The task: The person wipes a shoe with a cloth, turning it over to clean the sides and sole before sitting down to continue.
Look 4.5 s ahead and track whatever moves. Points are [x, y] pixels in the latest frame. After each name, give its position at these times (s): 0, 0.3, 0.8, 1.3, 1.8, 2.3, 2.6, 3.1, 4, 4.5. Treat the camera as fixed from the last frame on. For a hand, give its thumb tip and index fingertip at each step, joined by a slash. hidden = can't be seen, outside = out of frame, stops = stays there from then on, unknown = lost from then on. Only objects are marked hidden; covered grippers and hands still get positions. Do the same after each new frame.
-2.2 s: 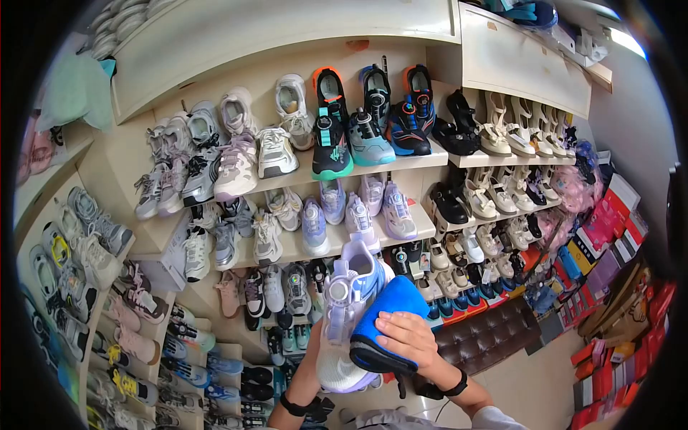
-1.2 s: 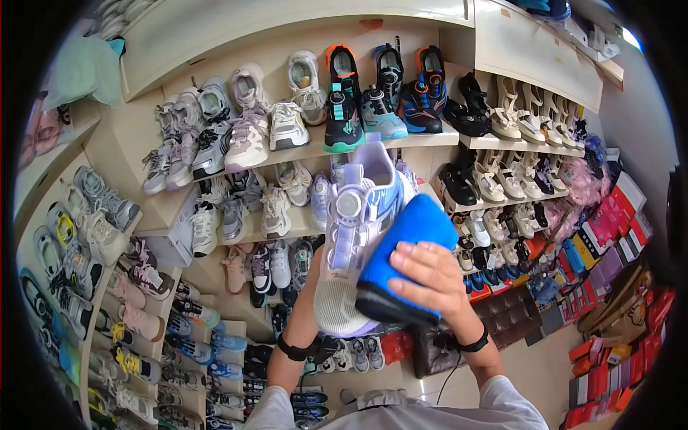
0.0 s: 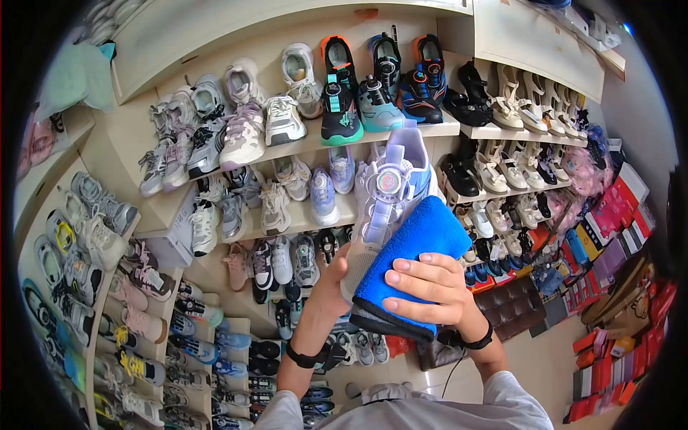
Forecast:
white and lavender sneaker: [387, 213] [393, 185] [370, 153] [373, 164] [378, 168] [387, 209] [390, 223] [382, 205] [393, 225] [390, 221]
blue cloth with black edging: [410, 269] [420, 251] [410, 213] [417, 198] [406, 237] [428, 227] [452, 213] [408, 274] [432, 242] [437, 233]
left hand: [336, 258]/[375, 241] [347, 267]/[367, 216] [348, 247]/[354, 192] [355, 250]/[360, 189] [372, 237]/[363, 199] [358, 296]/[368, 232] [355, 305]/[369, 241] [355, 286]/[356, 233] [365, 307]/[369, 239] [365, 303]/[369, 238]
right hand: [403, 297]/[386, 299] [405, 283]/[394, 286] [397, 241]/[386, 228] [402, 219]/[402, 192] [395, 265]/[384, 248] [416, 248]/[413, 231] [434, 222]/[444, 198] [396, 303]/[383, 302] [419, 263]/[413, 250] [421, 255]/[427, 224]

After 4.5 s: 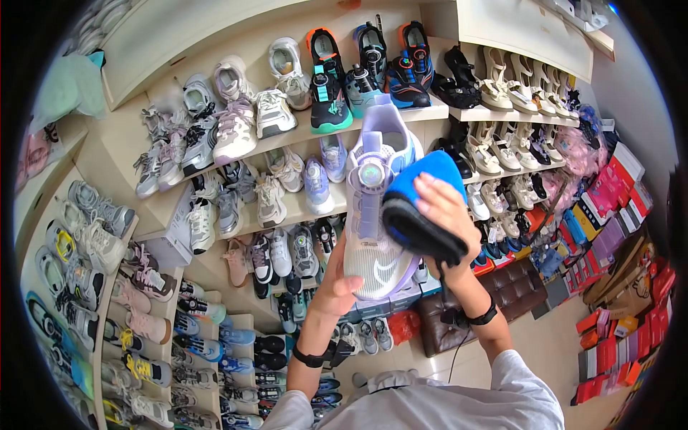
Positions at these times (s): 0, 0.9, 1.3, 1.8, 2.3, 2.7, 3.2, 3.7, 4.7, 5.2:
white and lavender sneaker: [381, 200] [381, 197] [390, 210] [386, 207] [374, 204] [375, 204] [372, 206] [383, 217] [377, 207] [377, 219]
blue cloth with black edging: [426, 206] [412, 230] [455, 185] [441, 200] [403, 254] [400, 260] [414, 226] [450, 189] [389, 270] [419, 223]
left hand: [360, 281]/[362, 219] [362, 269]/[362, 221] [358, 293]/[366, 227] [344, 289]/[367, 236] [312, 273]/[350, 237] [312, 273]/[353, 237] [319, 279]/[352, 233] [321, 288]/[359, 241] [324, 288]/[344, 254] [324, 292]/[357, 242]
right hand: [411, 229]/[415, 198] [404, 257]/[392, 247] [439, 192]/[450, 164] [431, 218]/[434, 196] [400, 289]/[386, 287] [395, 292]/[378, 290] [406, 251]/[398, 243] [438, 195]/[446, 169] [389, 302]/[365, 299] [408, 244]/[399, 232]

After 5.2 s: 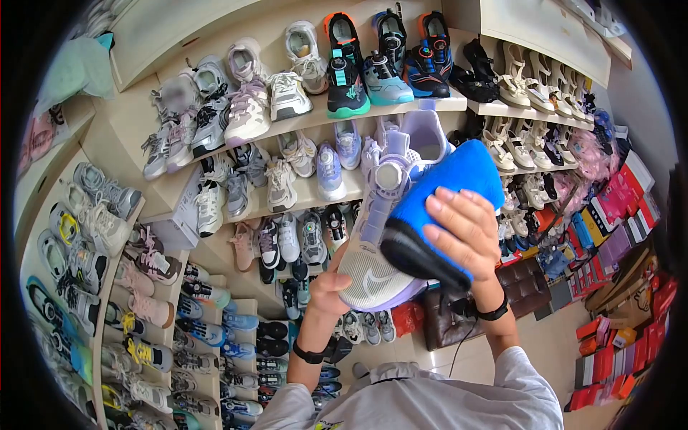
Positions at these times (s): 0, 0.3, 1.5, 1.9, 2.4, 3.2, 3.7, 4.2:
white and lavender sneaker: [396, 209] [398, 215] [392, 204] [393, 204] [391, 210] [382, 202] [382, 201] [385, 214]
blue cloth with black edging: [443, 215] [469, 186] [403, 269] [430, 231] [464, 185] [401, 264] [404, 263] [448, 203]
left hand: [337, 282]/[373, 231] [336, 287]/[373, 236] [318, 280]/[359, 241] [339, 272]/[373, 230] [319, 277]/[362, 236] [314, 267]/[356, 239] [324, 273]/[359, 235] [315, 284]/[360, 238]
right hand: [430, 236]/[423, 223] [450, 189]/[468, 158] [402, 301]/[376, 295] [419, 259]/[406, 249] [443, 199]/[459, 163] [397, 296]/[375, 292] [401, 294]/[378, 290] [433, 217]/[439, 191]

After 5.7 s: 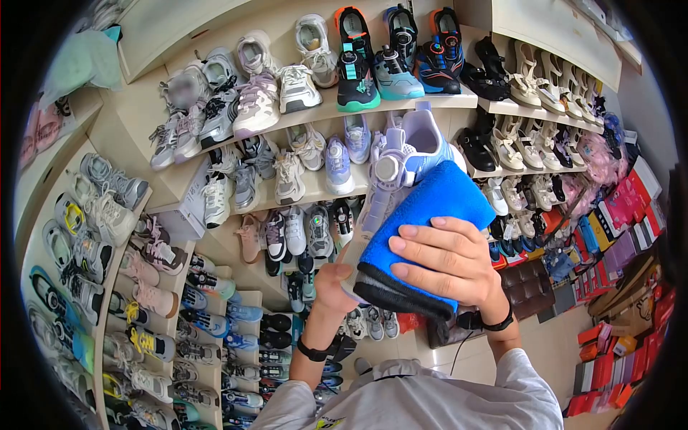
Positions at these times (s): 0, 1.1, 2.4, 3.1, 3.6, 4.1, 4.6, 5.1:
blue cloth with black edging: [425, 241] [466, 200] [407, 250] [449, 183] [461, 186] [408, 251] [403, 255] [434, 204]
left hand: [332, 270]/[377, 228] [326, 286]/[367, 236] [329, 265]/[364, 234] [320, 271]/[358, 224] [324, 276]/[368, 227] [324, 266]/[358, 238] [335, 264]/[364, 242] [332, 270]/[369, 225]
right hand: [418, 272]/[398, 261] [443, 220]/[461, 179] [403, 281]/[381, 271] [440, 196]/[444, 164] [447, 192]/[457, 162] [402, 283]/[379, 276] [399, 286]/[375, 277] [423, 223]/[412, 201]

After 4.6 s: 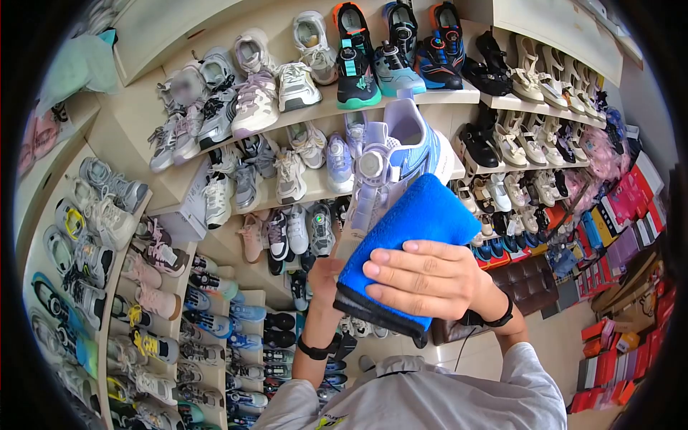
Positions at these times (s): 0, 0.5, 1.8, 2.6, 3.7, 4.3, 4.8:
blue cloth with black edging: [406, 258] [439, 205] [402, 260] [427, 230] [452, 205] [393, 290] [415, 250]
left hand: [338, 265]/[367, 242] [335, 272]/[371, 225] [326, 257]/[369, 239] [329, 267]/[369, 227] [331, 274]/[367, 229] [326, 267]/[373, 254] [330, 267]/[364, 226]
right hand: [403, 290]/[378, 281] [427, 225]/[416, 202] [396, 293]/[373, 283] [420, 256]/[404, 240] [437, 217]/[445, 181] [388, 323]/[365, 310] [407, 277]/[389, 255]

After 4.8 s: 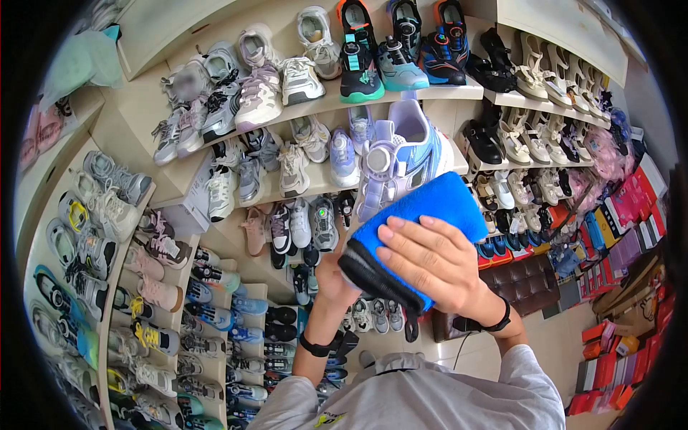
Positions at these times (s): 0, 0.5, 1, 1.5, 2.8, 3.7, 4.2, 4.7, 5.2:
white and lavender sneaker: [396, 189] [390, 196] [395, 197] [396, 195] [393, 193] [395, 205] [388, 202] [383, 192] [385, 193]
blue cloth with black edging: [414, 242] [439, 192] [459, 162] [454, 178] [412, 239] [466, 162] [455, 184] [411, 237] [391, 276]
left hand: [330, 259]/[365, 219] [337, 257]/[369, 219] [337, 259]/[370, 221] [350, 260]/[377, 217] [335, 257]/[370, 225] [321, 267]/[367, 233] [322, 264]/[364, 227] [320, 257]/[364, 228] [322, 255]/[372, 232]
right hand: [405, 269]/[387, 246] [428, 205]/[427, 168] [450, 169]/[456, 137] [440, 189]/[447, 152] [410, 271]/[391, 261] [449, 167]/[463, 138] [436, 199]/[447, 168] [404, 266]/[388, 255] [389, 308]/[365, 301]

